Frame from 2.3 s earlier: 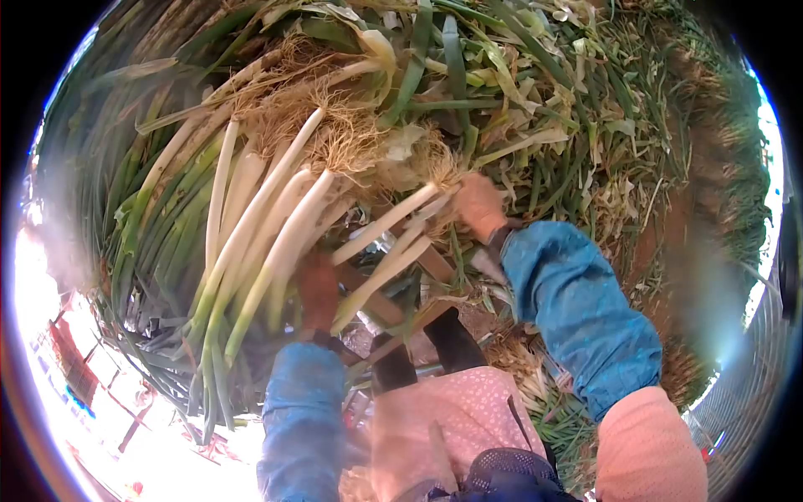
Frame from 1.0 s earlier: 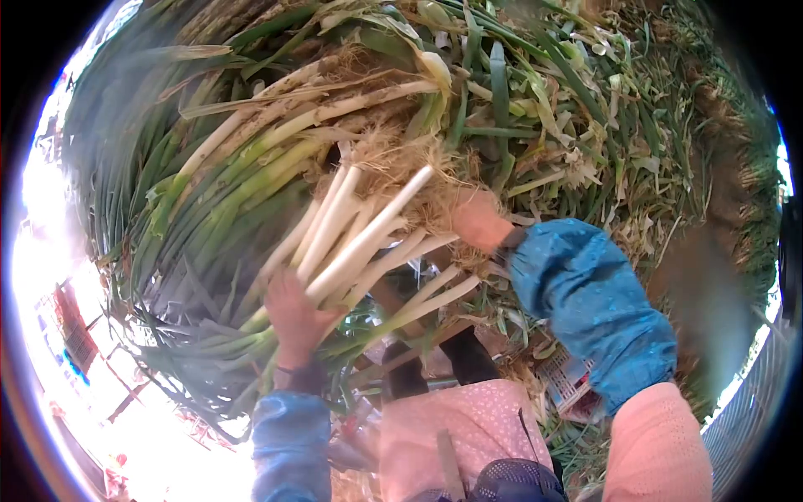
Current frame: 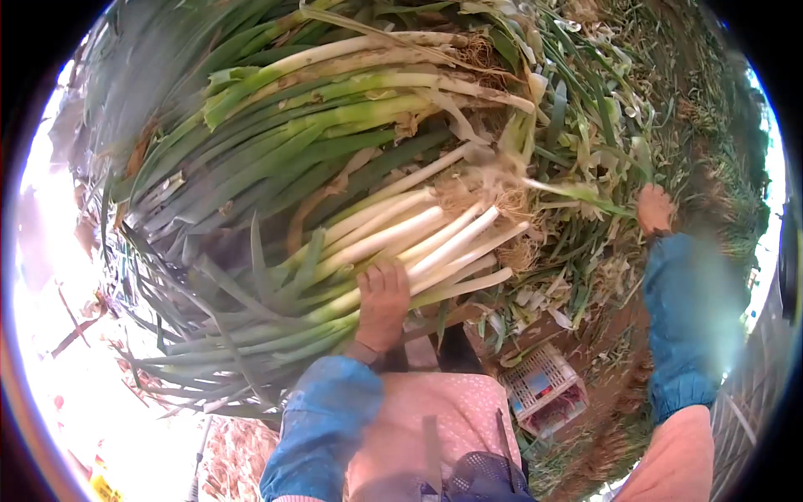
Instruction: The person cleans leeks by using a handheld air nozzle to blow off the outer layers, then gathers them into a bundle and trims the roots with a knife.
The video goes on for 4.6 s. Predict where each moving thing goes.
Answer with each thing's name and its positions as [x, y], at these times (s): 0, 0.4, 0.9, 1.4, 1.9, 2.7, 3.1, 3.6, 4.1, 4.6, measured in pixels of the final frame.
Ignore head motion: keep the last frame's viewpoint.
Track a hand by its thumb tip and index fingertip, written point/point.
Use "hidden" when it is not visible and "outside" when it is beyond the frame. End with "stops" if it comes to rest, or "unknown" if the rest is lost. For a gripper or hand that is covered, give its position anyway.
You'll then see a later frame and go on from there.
bunch of peeled leeks: [370, 276] [370, 276] [368, 271] [366, 277] [343, 306] [368, 281] [378, 274] [392, 289] [384, 299] [364, 309]
long green outer leek leaf: [339, 118] [339, 118] [339, 118] [339, 118] [339, 118] [339, 118] [339, 118] [343, 114] [371, 147] hidden
left hand: [396, 287]/[392, 261] [395, 289]/[373, 250] [366, 245]/[346, 230] [372, 264]/[356, 247] [325, 319]/[314, 298] [355, 263]/[353, 245] [352, 231]/[337, 227] [382, 289]/[367, 287] [380, 295]/[367, 288] [383, 298]/[365, 288]
right hand: [643, 193]/[653, 184] [474, 196]/[475, 188] [441, 199]/[440, 195] [411, 209]/[414, 180] [386, 254]/[388, 237] [550, 156]/[549, 154] [515, 177]/[538, 169] [613, 186]/[618, 191] [561, 168]/[562, 160] [384, 219]/[370, 202]

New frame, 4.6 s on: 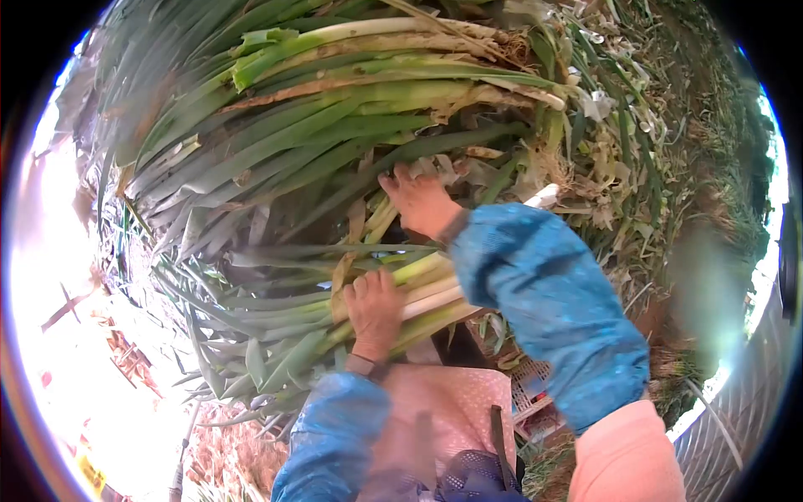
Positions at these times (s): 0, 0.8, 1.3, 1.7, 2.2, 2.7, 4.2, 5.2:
bunch of peeled leeks: [383, 299] [383, 298] [375, 304] [381, 304] [365, 306] [387, 291] [403, 303] [417, 305]
left hand: [402, 288]/[385, 277] [396, 295]/[383, 273] [394, 301]/[387, 274] [393, 299]/[386, 273] [398, 308]/[389, 286] [400, 277]/[382, 267] [407, 285]/[400, 280] [416, 283]/[395, 280]
right hand: [410, 206]/[396, 188] [569, 169]/[565, 161] [407, 246]/[402, 230] [641, 185]/[642, 166] [348, 267]/[352, 257] [651, 212]/[653, 208] [498, 180]/[518, 162] [504, 257]/[496, 246]

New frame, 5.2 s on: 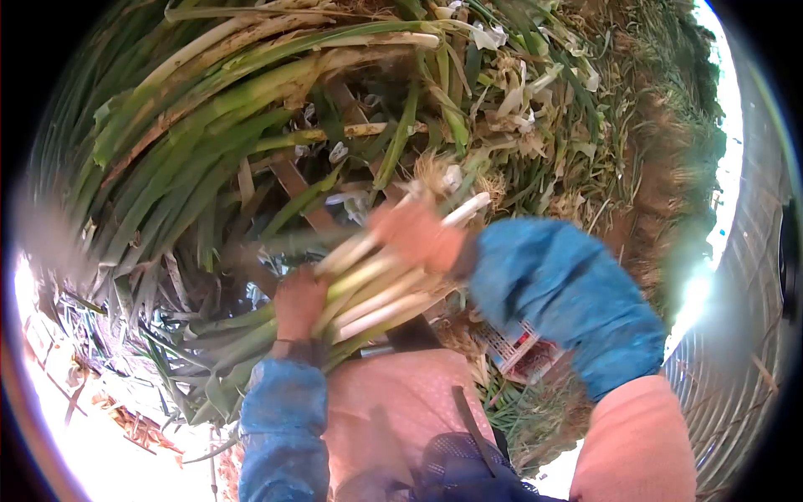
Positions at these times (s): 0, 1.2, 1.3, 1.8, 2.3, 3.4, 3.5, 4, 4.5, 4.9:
left hand: [327, 277]/[309, 279] [333, 281]/[312, 280] [333, 282]/[313, 280] [331, 281]/[314, 278] [333, 284]/[327, 278] [332, 282]/[322, 281] [335, 280]/[326, 279] [332, 285]/[318, 287] [337, 281]/[323, 285] [336, 280]/[322, 279]
right hand: [405, 225]/[394, 216] [457, 222]/[460, 221] [486, 176]/[488, 176] [501, 162]/[507, 161] [466, 188]/[472, 186] [455, 191]/[457, 192] [466, 188]/[469, 191] [510, 168]/[524, 183] [554, 119]/[558, 126] [378, 112]/[391, 120]

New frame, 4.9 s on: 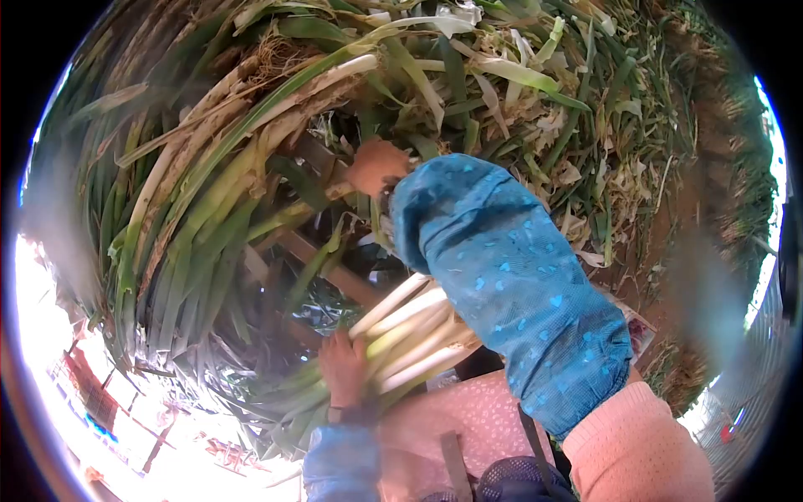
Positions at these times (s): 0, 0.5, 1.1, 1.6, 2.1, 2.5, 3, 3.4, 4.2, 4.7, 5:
bunch of peeled leeks: [366, 354] [376, 349] [377, 347] [379, 346] [377, 345] [377, 348] [375, 346] stops
left hand: [359, 338]/[348, 339] [360, 334]/[349, 336] [359, 337]/[349, 334] [380, 351]/[348, 317] [379, 340]/[347, 313] [378, 339]/[346, 320] [382, 341]/[350, 321] [378, 338]/[349, 322] [364, 323]/[346, 301] [370, 324]/[352, 304] [365, 327]/[341, 302]
right hand: [365, 151]/[384, 154] [612, 126]/[627, 122] [531, 168]/[538, 162] [503, 206]/[504, 199] [446, 291]/[465, 287] [596, 205]/[604, 203] [572, 212]/[583, 214] [566, 235]/[570, 241] [574, 239]/[583, 237] [562, 234]/[560, 214] [592, 206]/[589, 207]

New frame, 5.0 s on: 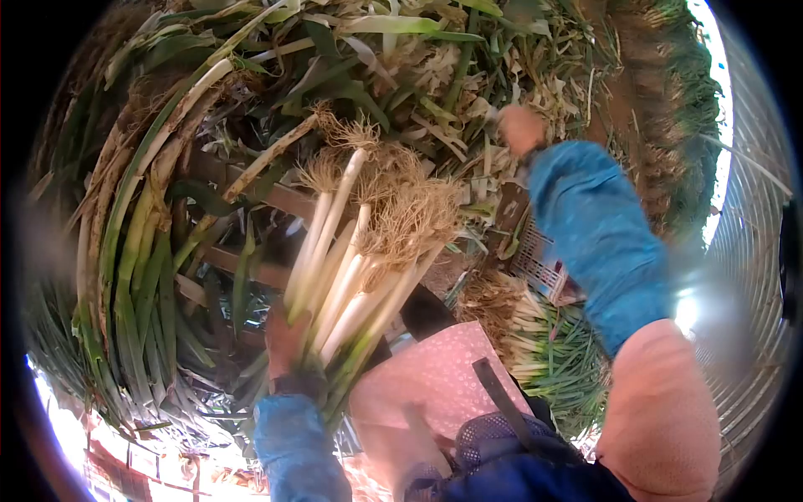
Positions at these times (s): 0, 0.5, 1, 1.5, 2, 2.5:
bunch of peeled leeks: [320, 326] [315, 323] [320, 330] [287, 353] [305, 347] [318, 352]
left hand: [304, 315]/[278, 298] [308, 317]/[291, 300] [327, 327]/[295, 311] [308, 346]/[280, 337] [372, 360]/[369, 346] [353, 375]/[352, 348]
right hand: [501, 130]/[499, 132] [316, 230]/[344, 215] [419, 143]/[425, 141] [261, 347]/[266, 323] [277, 328]/[271, 332] [274, 321]/[270, 319]

